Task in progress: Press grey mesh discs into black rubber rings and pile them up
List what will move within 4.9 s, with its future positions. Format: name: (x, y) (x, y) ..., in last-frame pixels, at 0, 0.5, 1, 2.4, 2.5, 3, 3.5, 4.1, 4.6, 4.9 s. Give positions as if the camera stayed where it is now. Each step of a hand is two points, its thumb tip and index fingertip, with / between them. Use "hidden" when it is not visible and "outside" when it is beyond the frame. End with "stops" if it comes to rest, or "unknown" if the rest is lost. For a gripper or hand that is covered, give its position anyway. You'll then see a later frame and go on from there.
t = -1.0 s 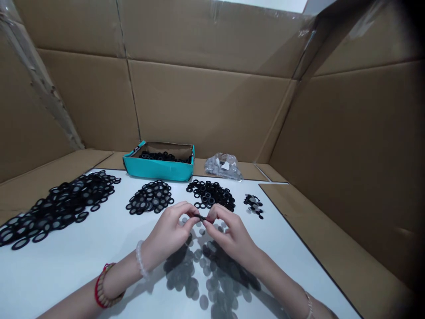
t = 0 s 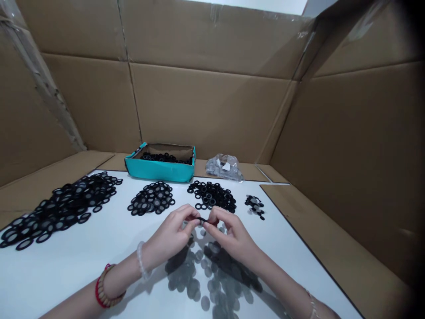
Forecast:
left hand: (198, 220)/(201, 224) (203, 219)/(206, 217) (202, 218)/(203, 220) (203, 221)/(204, 225) (202, 220)/(204, 225) (194, 221)/(207, 226) (199, 220)/(203, 225) (205, 220)/(205, 218) (204, 219)/(202, 222) (193, 217)/(204, 222)
right hand: (206, 222)/(215, 233) (204, 223)/(211, 233) (207, 223)/(214, 234) (205, 224)/(211, 234) (206, 223)/(214, 235) (208, 221)/(207, 230) (204, 224)/(210, 229) (205, 223)/(210, 227) (206, 220)/(213, 227) (206, 223)/(205, 224)

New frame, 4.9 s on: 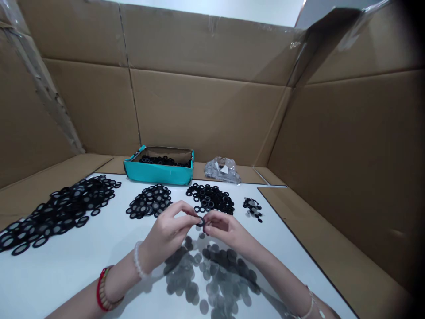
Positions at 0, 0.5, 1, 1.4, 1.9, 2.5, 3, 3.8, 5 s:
black rubber ring with grey mesh disc: (201, 222) (200, 222) (200, 222) (199, 222) (199, 222) (154, 187) hidden hidden hidden
black rubber ring: hidden hidden hidden hidden hidden hidden (188, 192) (201, 222) (199, 222)
grey mesh disc: hidden hidden hidden hidden hidden hidden (200, 260) (205, 228) (199, 225)
left hand: (192, 220)/(203, 226) (199, 221)/(202, 222) (203, 222)/(201, 230) (201, 222)/(200, 225) (200, 224)/(198, 230) (155, 188)/(157, 186) (188, 195)/(189, 199) (202, 220)/(204, 224) (200, 222)/(192, 215)
right hand: (204, 226)/(204, 227) (203, 223)/(205, 232) (203, 223)/(206, 232) (202, 224)/(205, 233) (200, 225)/(205, 233) (204, 279)/(193, 258) (209, 261)/(201, 260) (204, 218)/(200, 216) (202, 220)/(202, 227)

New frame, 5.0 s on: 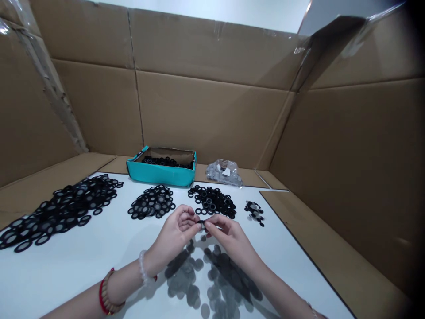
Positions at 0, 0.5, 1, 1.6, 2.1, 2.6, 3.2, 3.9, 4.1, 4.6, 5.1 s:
left hand: (203, 224)/(194, 216) (199, 226)/(203, 215) (199, 220)/(199, 213) (195, 224)/(204, 220) (195, 224)/(205, 219) (199, 223)/(202, 214) (198, 224)/(200, 215) (202, 221)/(200, 218) (203, 219)/(201, 215) (203, 223)/(203, 220) (200, 224)/(198, 219)
right hand: (205, 222)/(205, 229) (203, 228)/(206, 232) (206, 227)/(205, 231) (207, 230)/(211, 236) (205, 230)/(209, 239) (205, 227)/(209, 236) (204, 229)/(208, 239) (203, 227)/(205, 234) (209, 225)/(206, 228) (205, 225)/(204, 229) (205, 227)/(208, 237)

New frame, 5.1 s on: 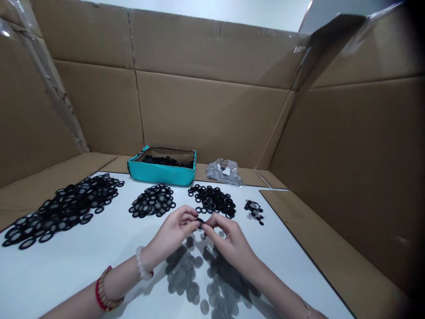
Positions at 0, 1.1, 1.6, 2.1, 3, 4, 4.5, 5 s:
black rubber ring: (200, 222) (200, 224) (201, 227) (201, 227) (198, 234) (185, 208) (199, 225) (198, 223)
grey mesh disc: (200, 224) (200, 225) hidden hidden hidden (185, 208) (199, 225) (198, 223)
left hand: (200, 222)/(198, 217) (202, 224)/(200, 219) (202, 226)/(203, 225) (203, 228)/(200, 221) (204, 235)/(200, 225) (184, 204)/(181, 204) (197, 221)/(197, 219) (201, 225)/(201, 219)
right hand: (205, 226)/(208, 236) (200, 223)/(201, 231) (199, 234)/(206, 241) (200, 231)/(212, 243) (200, 236)/(207, 248) (200, 237)/(196, 230) (203, 227)/(203, 235) (202, 222)/(205, 233)

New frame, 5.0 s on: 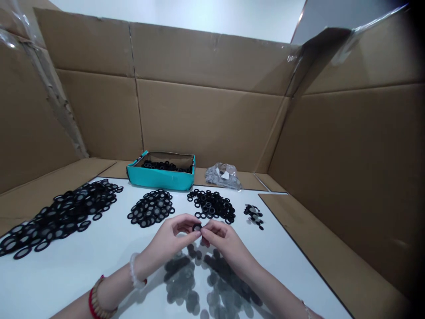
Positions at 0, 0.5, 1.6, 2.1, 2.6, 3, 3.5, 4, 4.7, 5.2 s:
black rubber ring: hidden hidden hidden hidden hidden (196, 210) (195, 226) (199, 227) stops
grey mesh disc: hidden hidden hidden hidden hidden hidden (203, 239) (202, 229) (197, 229) (198, 231)
left hand: (200, 230)/(201, 225) (200, 230)/(194, 220) (153, 225)/(154, 196) unknown
right hand: (202, 228)/(204, 239) (203, 229)/(210, 240) (231, 231)/(227, 216) unknown

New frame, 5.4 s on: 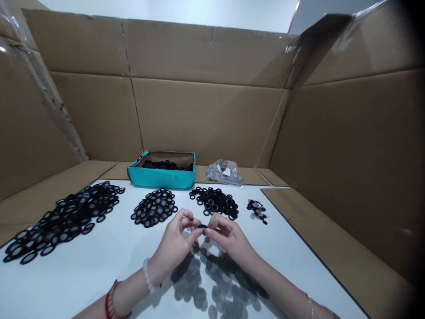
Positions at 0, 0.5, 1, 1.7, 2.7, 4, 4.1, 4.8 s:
black rubber ring: (203, 227) (202, 227) (201, 233) (206, 226) (205, 231) (204, 229) (204, 229) (158, 193)
grey mesh disc: (203, 229) (202, 229) hidden hidden hidden (204, 230) (204, 230) (158, 193)
left hand: (202, 229)/(194, 222) (203, 226)/(192, 220) (199, 233)/(206, 222) (205, 226)/(202, 216) (203, 229)/(205, 220) (207, 227)/(200, 221) (208, 229)/(201, 223) (161, 192)/(159, 196)
right hand: (206, 228)/(215, 236) (205, 231)/(213, 238) (206, 238)/(209, 240) (209, 232)/(209, 236) (208, 235)/(216, 245) (207, 230)/(218, 242) (207, 230)/(218, 242) (206, 271)/(200, 259)

